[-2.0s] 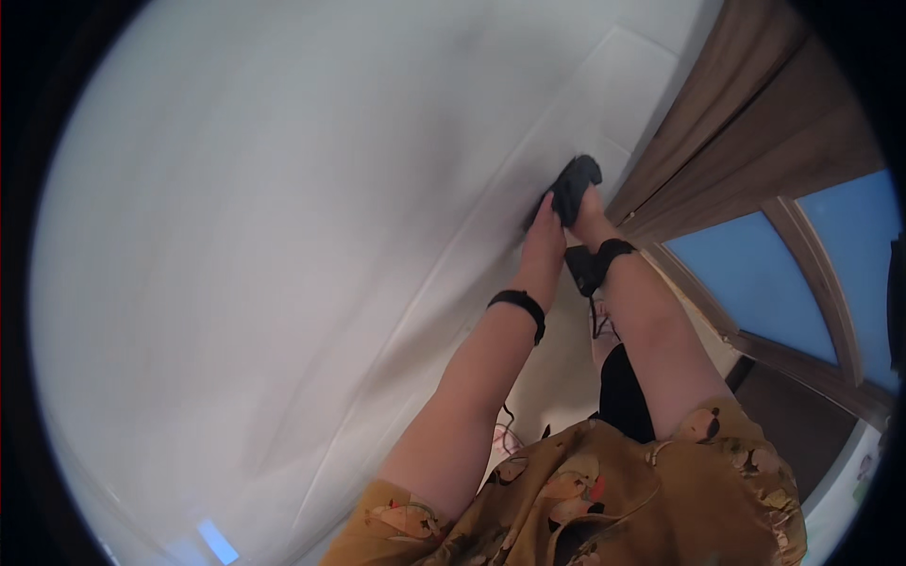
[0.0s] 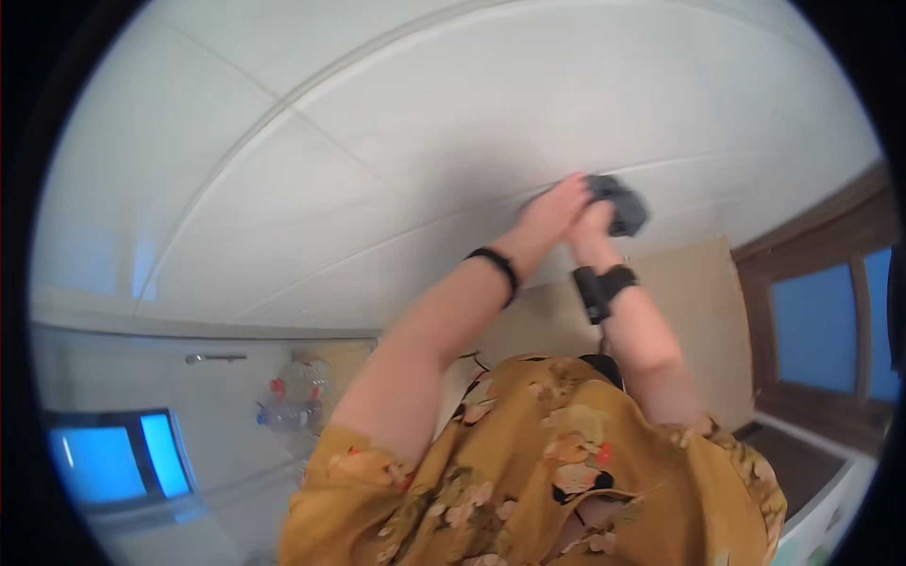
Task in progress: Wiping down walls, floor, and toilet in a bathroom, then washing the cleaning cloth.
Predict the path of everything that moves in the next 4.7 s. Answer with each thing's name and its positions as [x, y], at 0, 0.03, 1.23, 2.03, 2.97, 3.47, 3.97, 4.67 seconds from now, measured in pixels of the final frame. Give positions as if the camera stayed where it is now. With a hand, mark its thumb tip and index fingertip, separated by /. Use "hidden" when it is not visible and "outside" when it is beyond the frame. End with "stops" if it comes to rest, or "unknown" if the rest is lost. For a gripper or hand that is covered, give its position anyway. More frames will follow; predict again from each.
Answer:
dark gray cleaning cloth: [614, 202] [566, 215] [723, 200] [459, 288] [640, 197] [729, 114] [629, 96] [733, 215]
left hand: [567, 214]/[585, 192] [528, 231]/[544, 207] [681, 216]/[695, 202] [428, 321]/[437, 303] [613, 209]/[625, 192] [641, 160]/[644, 134] [506, 192]/[510, 159] [512, 163]/[522, 137]
right hand: [596, 189]/[582, 179] [558, 203]/[542, 193] [714, 199]/[702, 191] [468, 288]/[458, 280] [637, 186]/[620, 190] [727, 104]/[726, 102] [638, 93]/[637, 87] [744, 200]/[745, 195]

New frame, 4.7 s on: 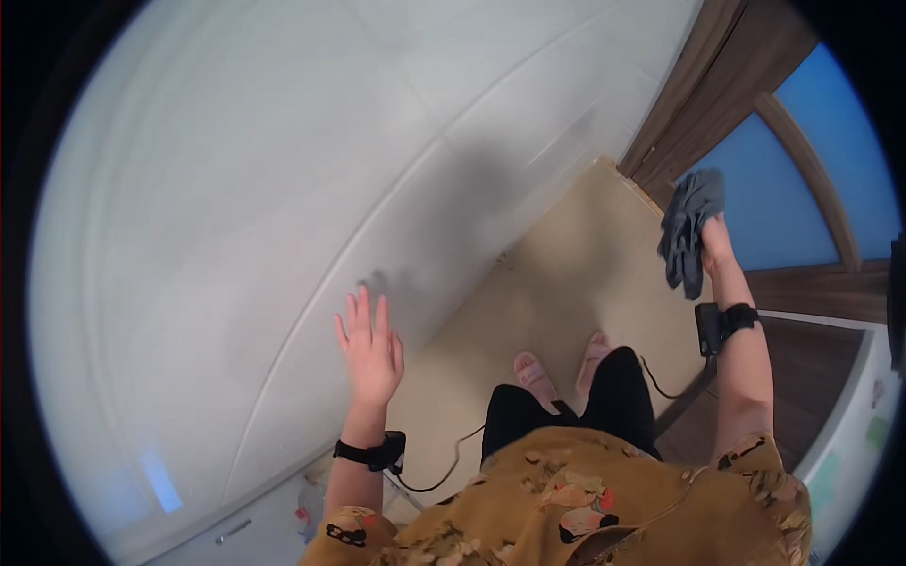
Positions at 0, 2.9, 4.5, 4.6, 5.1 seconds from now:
dark gray cleaning cloth: [689, 226] [450, 297] [465, 305] [465, 311] [378, 380]
left hand: [392, 332]/[384, 298] [350, 315]/[316, 295] unknown
right hand: [698, 202]/[694, 192] [462, 276]/[450, 272] [470, 293]/[468, 296] [463, 301]/[460, 306] [403, 383]/[386, 391]

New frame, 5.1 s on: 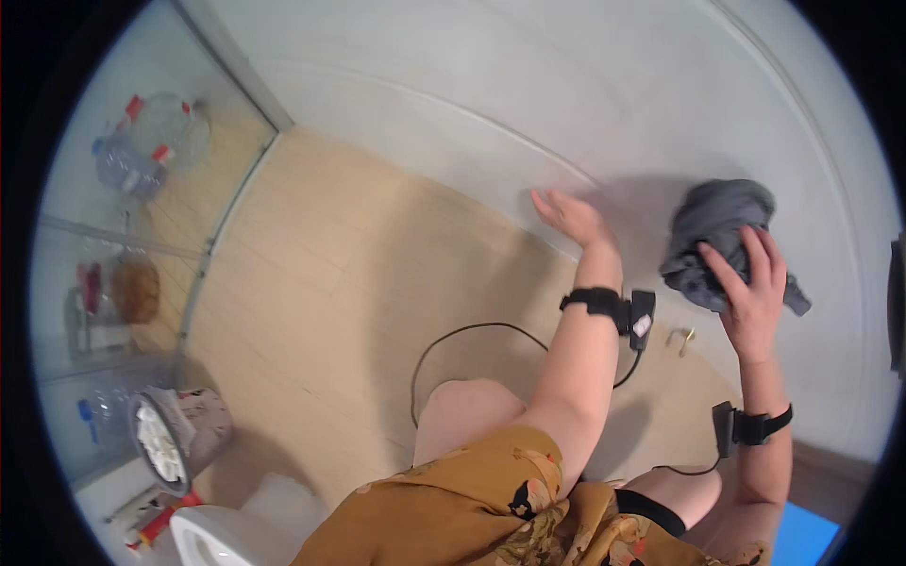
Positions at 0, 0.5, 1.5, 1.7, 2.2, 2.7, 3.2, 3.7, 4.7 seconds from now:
dark gray cleaning cloth: [722, 238] [604, 220] [520, 153] [433, 50] [500, 9] [539, 186] [476, 177] [488, 153] [370, 112]
left hand: [541, 195]/[530, 196] [509, 212]/[522, 207] [468, 214]/[489, 212] [459, 212]/[476, 209] [493, 191]/[503, 190] [427, 214]/[437, 210] [349, 226]/[351, 213] unknown
right hand: [716, 283]/[706, 255] [602, 243]/[580, 228] [543, 181]/[543, 175] [466, 110]/[462, 99] [549, 41]/[511, 37] [528, 189]/[519, 179] [480, 182]/[472, 162] [497, 167]/[496, 163] [377, 127]/[373, 121]

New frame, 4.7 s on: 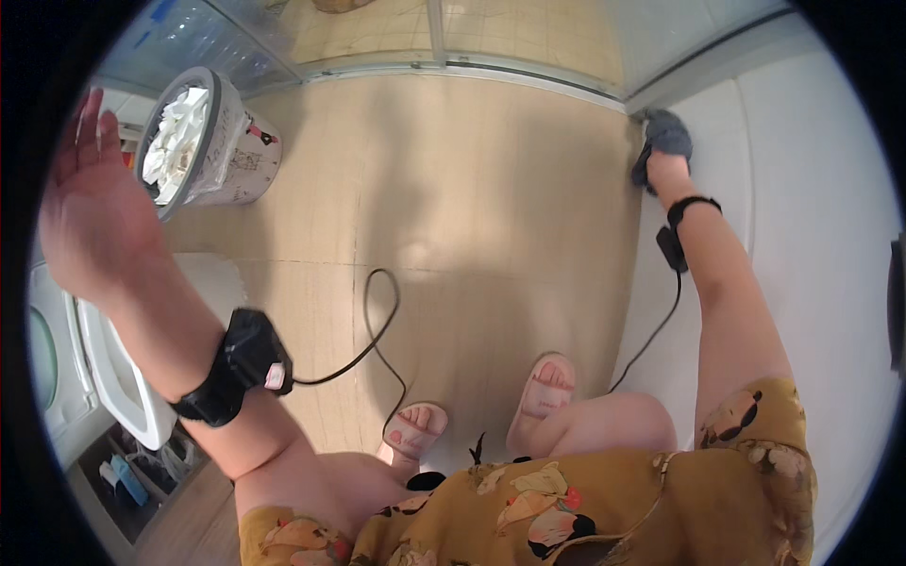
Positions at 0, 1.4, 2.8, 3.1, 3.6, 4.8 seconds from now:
dark gray cleaning cloth: [662, 146] [688, 160] [473, 175] [482, 196] [450, 223] [357, 225]
right hand: [652, 160]/[654, 151] [677, 193]/[679, 187] [519, 159]/[490, 158] [502, 180]/[480, 180] [423, 276]/[411, 235] [349, 258]/[324, 239]

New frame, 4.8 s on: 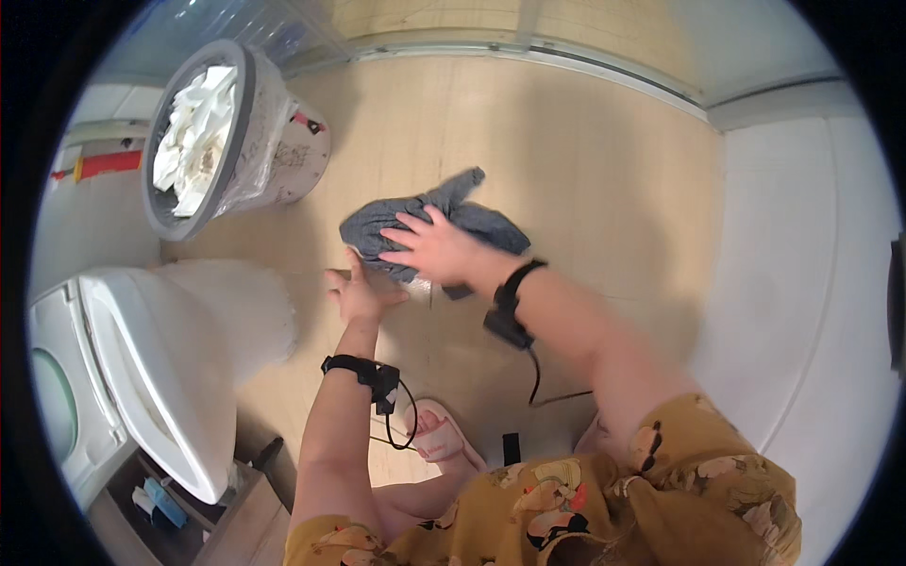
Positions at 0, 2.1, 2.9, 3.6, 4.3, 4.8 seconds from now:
dark gray cleaning cloth: [429, 233] [504, 224] [315, 127] [368, 114] [601, 175] [589, 173]
left hand: [402, 300]/[343, 250] [373, 328]/[330, 277] [382, 331]/[341, 279] [375, 341]/[336, 287] [326, 560]/[301, 530] outside
right hand: [419, 272]/[389, 250] [506, 282]/[478, 241] [299, 156]/[290, 135] [356, 148]/[352, 119] [587, 196]/[588, 162] [586, 188]/[591, 157]

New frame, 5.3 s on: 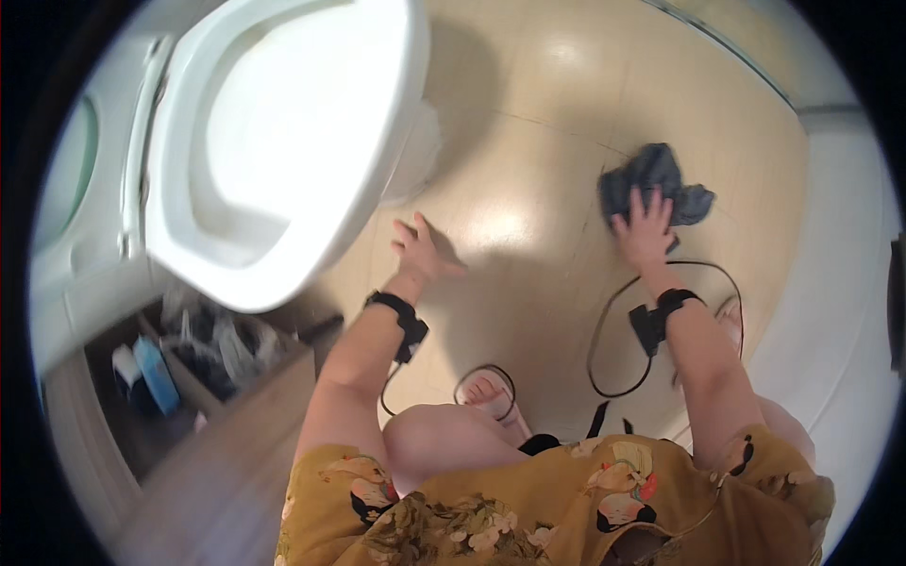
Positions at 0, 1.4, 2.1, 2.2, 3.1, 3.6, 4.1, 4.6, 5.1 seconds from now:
dark gray cleaning cloth: [651, 192] [496, 155] [736, 249] [738, 249] [734, 233] [446, 303] [322, 247] [358, 212] [519, 269]
left hand: [458, 276]/[424, 212] [421, 284]/[407, 217] [441, 328]/[428, 282] [442, 394]/[431, 355] [408, 477]/[400, 457] [390, 301]/[366, 284] [400, 306]/[381, 287] [395, 307]/[379, 290] [394, 315]/[370, 297]
right hand: [615, 219]/[634, 188] [525, 187]/[504, 161] [706, 261]/[732, 240] [718, 261]/[743, 236] [717, 237]/[733, 213] [466, 338]/[434, 322] [334, 271]/[312, 271] [420, 234]/[396, 223] [550, 257]/[555, 231]

